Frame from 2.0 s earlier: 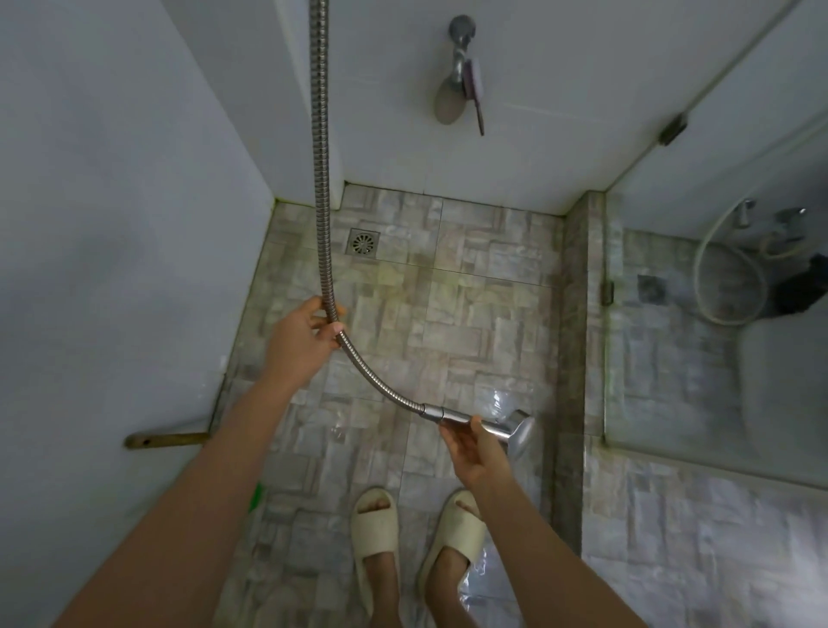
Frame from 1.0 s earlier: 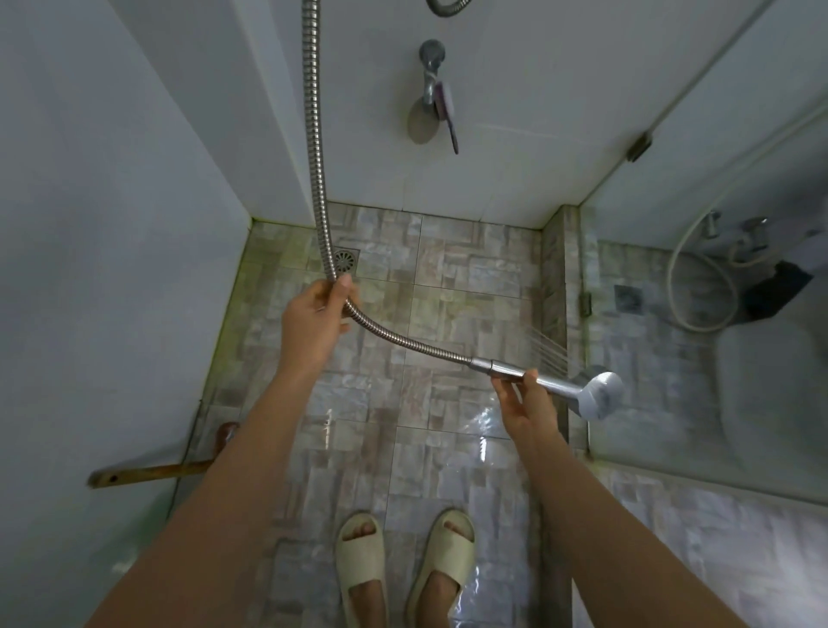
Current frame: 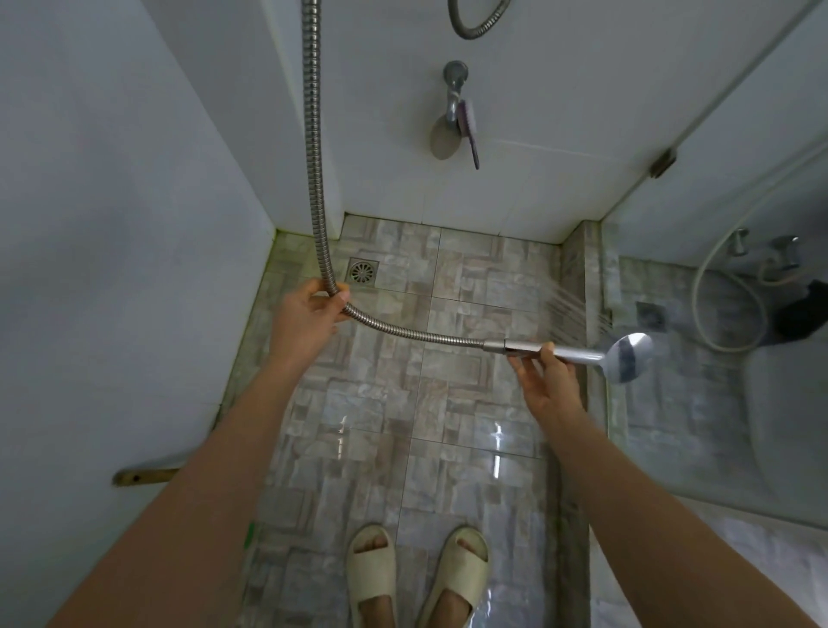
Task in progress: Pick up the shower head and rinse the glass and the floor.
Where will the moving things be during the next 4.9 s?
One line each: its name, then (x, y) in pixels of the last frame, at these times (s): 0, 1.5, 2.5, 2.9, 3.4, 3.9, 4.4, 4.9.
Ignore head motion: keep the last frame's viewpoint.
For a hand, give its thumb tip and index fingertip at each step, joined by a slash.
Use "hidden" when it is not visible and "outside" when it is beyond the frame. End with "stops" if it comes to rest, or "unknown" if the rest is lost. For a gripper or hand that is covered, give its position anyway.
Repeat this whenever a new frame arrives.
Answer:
chrome handheld shower head: (595, 356) (355, 476) (284, 406) (294, 349) (287, 273) (239, 182) (246, 179) (260, 202)
ribbed metal shower hose: (325, 269) (135, 317) (69, 263) (75, 248) (77, 236) (80, 226) (101, 234) (106, 240)
left hand: (346, 291)/(348, 287) (149, 345)/(149, 328) (76, 298)/(75, 281) (76, 285)/(79, 271) (76, 276)/(78, 264) (83, 267)/(84, 259) (104, 274)/(105, 270) (106, 276)/(108, 274)
right hand: (539, 344)/(539, 342) (325, 457)/(312, 463) (240, 413)/(231, 416) (245, 366)/(246, 363) (236, 302)/(250, 293) (212, 236)/(227, 223) (221, 232)/(237, 222) (229, 255)/(247, 243)

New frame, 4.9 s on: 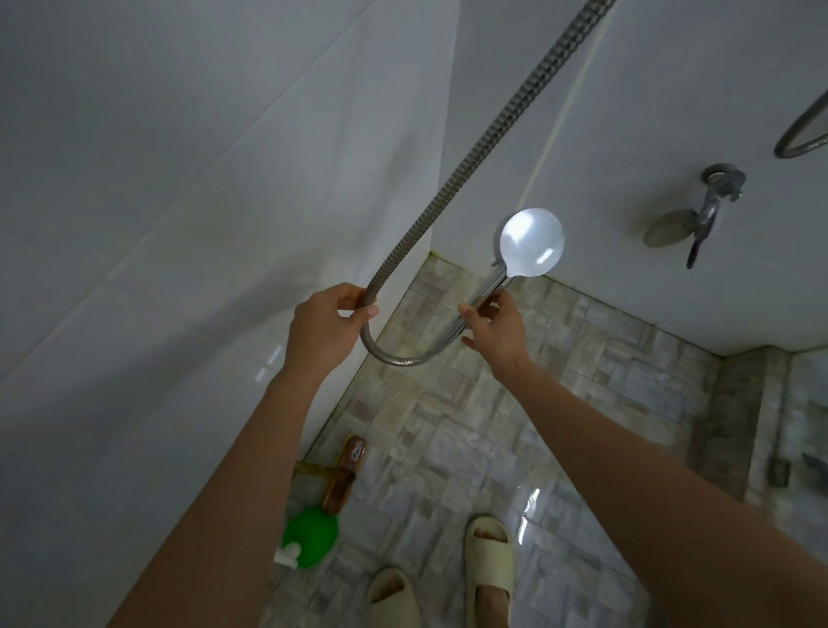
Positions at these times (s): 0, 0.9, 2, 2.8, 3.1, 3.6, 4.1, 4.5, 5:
chrome handheld shower head: (510, 265) (443, 520) (482, 555) (459, 523) (454, 509) (468, 478) (486, 414) (510, 326) (551, 288)
ribbed metal shower hose: (384, 272) (343, 317) (378, 329) (358, 322) (340, 316) (337, 305) (343, 302) (359, 294) (410, 289)
left hand: (375, 306)/(372, 302) (343, 339)/(346, 328) (378, 355)/(380, 343) (357, 344)/(361, 333) (339, 336)/(343, 325) (335, 327)/(340, 318) (345, 321)/(348, 316) (356, 320)/(359, 312) (405, 321)/(406, 312)
right hand: (462, 306)/(477, 297) (393, 489)/(393, 495) (449, 506)/(445, 504) (421, 482)/(418, 483) (414, 481)/(412, 479) (427, 459)/(424, 458) (437, 415)/(434, 409) (454, 351)/(466, 341) (502, 324)/(515, 316)

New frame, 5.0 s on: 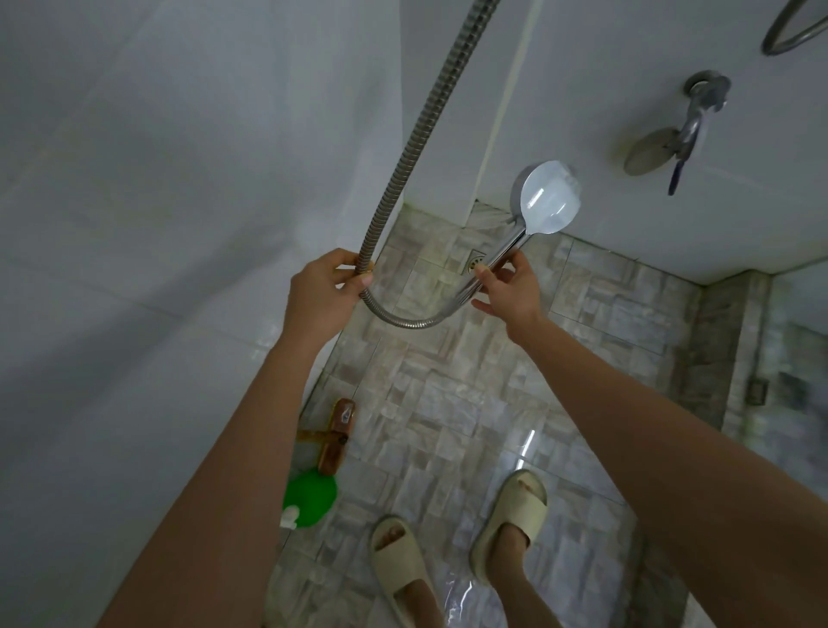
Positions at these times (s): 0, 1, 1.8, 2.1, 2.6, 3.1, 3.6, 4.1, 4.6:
chrome handheld shower head: (525, 225) (533, 248) (475, 385) (492, 443) (546, 454) (685, 529) (792, 524) outside (816, 359)
ribbed metal shower hose: (371, 238) (387, 232) (362, 278) (370, 288) (397, 283) (545, 312) (627, 274) (643, 246) (593, 224)
left hand: (370, 273)/(370, 264) (390, 261)/(389, 253) (364, 304)/(366, 292) (372, 310)/(375, 299) (396, 311)/(396, 302) (541, 358)/(542, 349) (636, 325)/(641, 324) (657, 286)/(660, 283) (601, 264)/(610, 260)
right hand: (476, 268)/(490, 259) (484, 284)/(493, 277) (434, 397)/(430, 399) (445, 435)/(447, 439) (496, 437)/(501, 439) (616, 483)/(621, 487) (727, 476)/(726, 481) (776, 405)/(784, 410) (739, 343)/(750, 342)

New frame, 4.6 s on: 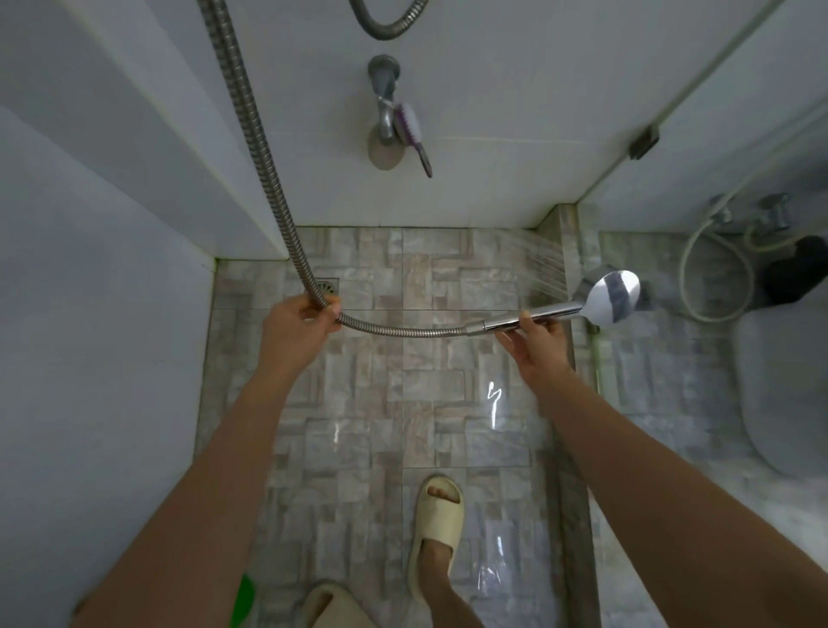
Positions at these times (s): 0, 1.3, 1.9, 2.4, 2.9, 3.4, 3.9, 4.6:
chrome handheld shower head: (580, 308) (389, 270) (397, 449) (311, 550) (256, 528) (252, 487) (253, 428) (319, 402)
ribbed metal shower hose: (304, 272) (148, 335) (132, 392) (66, 472) outside outside outside (65, 467)
left hand: (337, 306)/(339, 301) (172, 368)/(173, 360) (147, 421)/(150, 414) (82, 499)/(87, 486) outside outside outside (88, 499)/(89, 492)
right hand: (516, 315)/(529, 309) (347, 311)/(355, 302) (339, 445)/(343, 444) (259, 537)/(259, 540) (209, 531)/(202, 539) (202, 503)/(198, 505) (198, 456)/(205, 445) (264, 423)/(273, 416)

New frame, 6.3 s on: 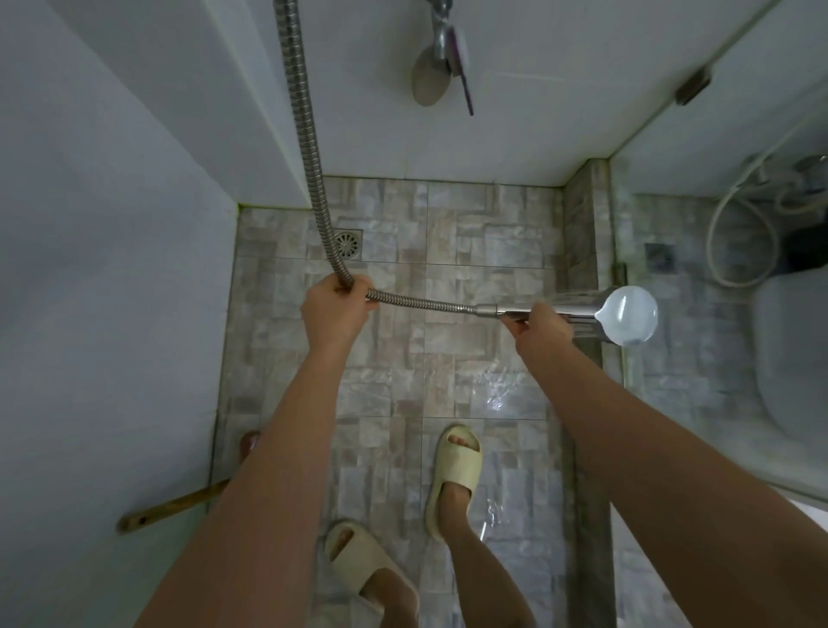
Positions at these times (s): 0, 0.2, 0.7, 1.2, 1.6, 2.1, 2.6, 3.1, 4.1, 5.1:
chrome handheld shower head: (595, 313) (601, 284) (528, 216) (468, 199) (406, 222) (336, 290) (389, 285) (478, 220) hidden hidden
ribbed metal shower hose: (331, 253) (330, 233) (293, 230) (258, 229) (219, 241) (182, 286) (214, 296) (283, 229) hidden hidden
left hand: (362, 280)/(370, 288) (363, 257)/(375, 263) (331, 260)/(333, 259) (293, 265)/(296, 260) (246, 284)/(246, 276) (192, 328)/(190, 317) (220, 336)/(219, 324) (295, 272)/(288, 272) unknown
right hand: (536, 304)/(533, 309) (535, 279)/(544, 279) (479, 242)/(482, 236) (428, 239)/(433, 232) (370, 264)/(378, 254) (305, 335)/(308, 332) (350, 322)/(355, 321) (428, 263)/(437, 258) unknown

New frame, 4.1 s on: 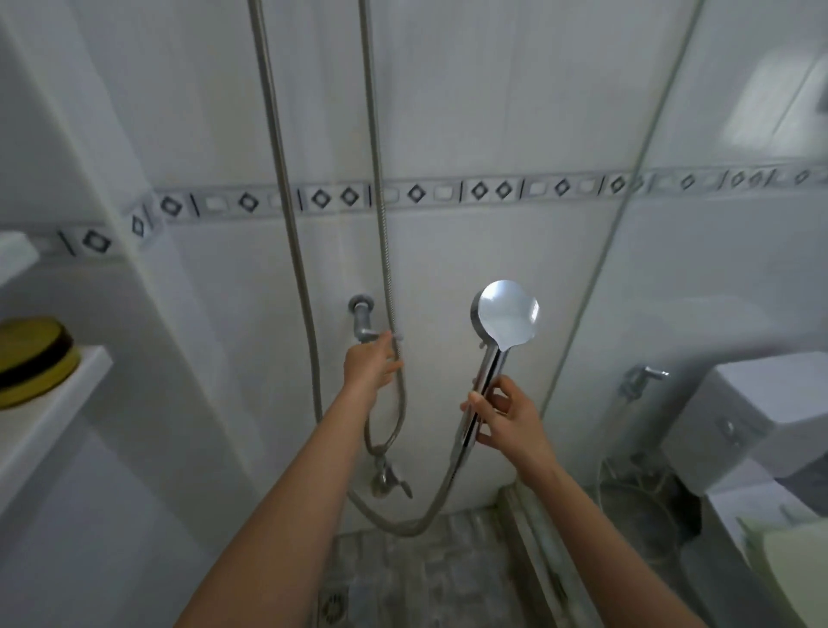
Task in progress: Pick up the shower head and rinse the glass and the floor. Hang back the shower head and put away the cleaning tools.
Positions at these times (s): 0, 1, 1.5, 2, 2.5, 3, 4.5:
chrome handheld shower head: (498, 344) (520, 264) (532, 180) outside hidden outside hidden
ribbed metal shower hose: (312, 350) (312, 350) (348, 433) (353, 239) (497, 73) (495, 69) (341, 590)
left hand: (388, 334)/(394, 345) (386, 372)/(375, 387) (407, 486)/(395, 490) (377, 238)/(357, 255) (503, 75)/(500, 88) (502, 73)/(498, 88) outside
right hand: (471, 393)/(476, 397) (497, 306)/(502, 311) (532, 222)/(496, 226) outside outside outside outside

